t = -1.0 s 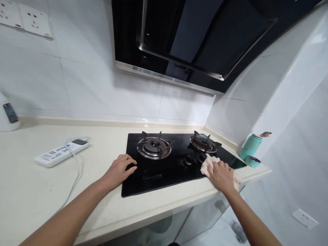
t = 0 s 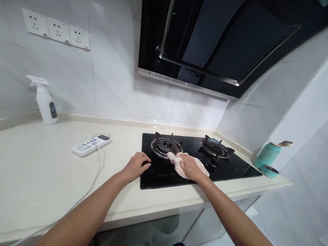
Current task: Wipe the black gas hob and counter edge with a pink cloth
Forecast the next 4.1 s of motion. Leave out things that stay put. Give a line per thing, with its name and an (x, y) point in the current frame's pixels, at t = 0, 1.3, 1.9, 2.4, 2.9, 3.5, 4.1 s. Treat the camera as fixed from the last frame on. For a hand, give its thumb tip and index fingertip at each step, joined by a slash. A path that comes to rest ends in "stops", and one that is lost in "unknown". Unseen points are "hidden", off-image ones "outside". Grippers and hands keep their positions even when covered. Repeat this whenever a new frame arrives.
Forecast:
pink cloth: (184, 165) (226, 176) (222, 163) (212, 156) (202, 155) (192, 146) (171, 136)
left hand: (150, 164)/(151, 164) (144, 152)/(143, 156) (145, 153)/(144, 158) (145, 153)/(144, 158) (145, 154)/(144, 158) (145, 156)/(145, 161) (145, 162)/(146, 164)
right hand: (182, 162)/(178, 160) (225, 176)/(221, 172) (217, 155)/(217, 157) (209, 155)/(207, 155) (210, 163)/(205, 162) (188, 146)/(188, 144) (163, 129)/(167, 136)

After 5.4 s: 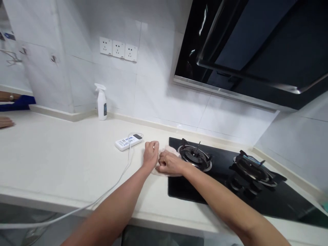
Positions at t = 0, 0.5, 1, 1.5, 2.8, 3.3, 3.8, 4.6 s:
pink cloth: (167, 159) (205, 188) (196, 179) (195, 197) (260, 209) (210, 177) (195, 186) (280, 212)
left hand: (157, 143)/(159, 144) (160, 146)/(163, 150) (166, 147)/(167, 152) (167, 152)/(165, 157) (171, 157)/(169, 162) (169, 154)/(167, 159) stops
right hand: (158, 169)/(165, 169) (204, 189)/(204, 180) (185, 184)/(189, 175) (195, 213)/(194, 201) (249, 203)/(251, 199) (208, 183)/(208, 177) (185, 194)/(187, 187) (281, 216)/(282, 217)

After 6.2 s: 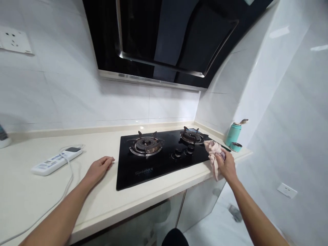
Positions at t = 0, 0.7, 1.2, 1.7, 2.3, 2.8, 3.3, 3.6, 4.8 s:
pink cloth: (215, 156) (200, 153) (198, 152) (193, 149) (193, 149) (199, 165) (180, 145) (180, 147) (206, 159)
right hand: (216, 155)/(218, 149) (196, 145)/(195, 146) (191, 141)/(191, 145) (188, 139)/(187, 142) (192, 142)/(191, 144) (200, 162)/(199, 155) (183, 141)/(183, 134) (183, 147)/(179, 143) (205, 153)/(205, 147)

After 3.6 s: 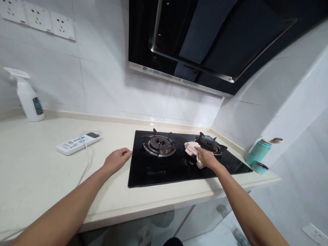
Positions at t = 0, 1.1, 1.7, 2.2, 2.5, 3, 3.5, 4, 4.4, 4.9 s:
pink cloth: (195, 152) (223, 172) (190, 176) (147, 225) (192, 147) (179, 141) (181, 147) (184, 153) (176, 159) (130, 177)
right hand: (198, 154)/(194, 148) (223, 166)/(223, 159) (190, 184)/(189, 174) (152, 229)/(151, 213) (197, 143)/(198, 137) (178, 136)/(178, 133) unknown

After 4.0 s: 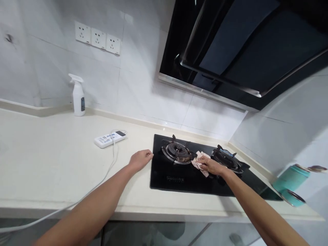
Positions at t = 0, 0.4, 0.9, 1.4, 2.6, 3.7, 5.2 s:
pink cloth: (201, 163) (194, 168) (152, 176) (187, 180) (143, 197) (151, 214) (169, 215)
left hand: (152, 155)/(151, 158) (152, 155)/(151, 158) (152, 152)/(150, 157) (153, 153)/(150, 157) (155, 152)/(152, 156) (150, 237)/(156, 204) (170, 241)/(175, 206)
right hand: (199, 167)/(193, 164) (191, 172)/(184, 169) (143, 194)/(139, 182) (190, 186)/(188, 178) (137, 207)/(140, 201) (199, 190)/(197, 180) (199, 190)/(197, 181)

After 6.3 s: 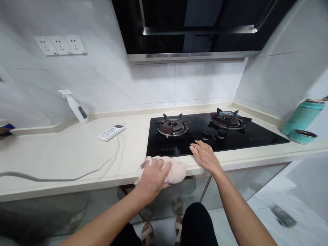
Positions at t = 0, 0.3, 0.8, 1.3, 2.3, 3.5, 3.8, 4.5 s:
pink cloth: (165, 171) (187, 168) (176, 170) (176, 166) (200, 163) (267, 156) (234, 164) (138, 189)
left hand: (167, 182)/(170, 164) (191, 180)/(191, 160) (164, 166)/(168, 154) (146, 160)/(144, 152) (146, 159)/(146, 153) stops
right hand: (191, 148)/(190, 145) (209, 145)/(201, 144) (170, 182)/(171, 162) (170, 183)/(172, 165) (199, 164)/(202, 158) (269, 149)/(282, 151) unknown

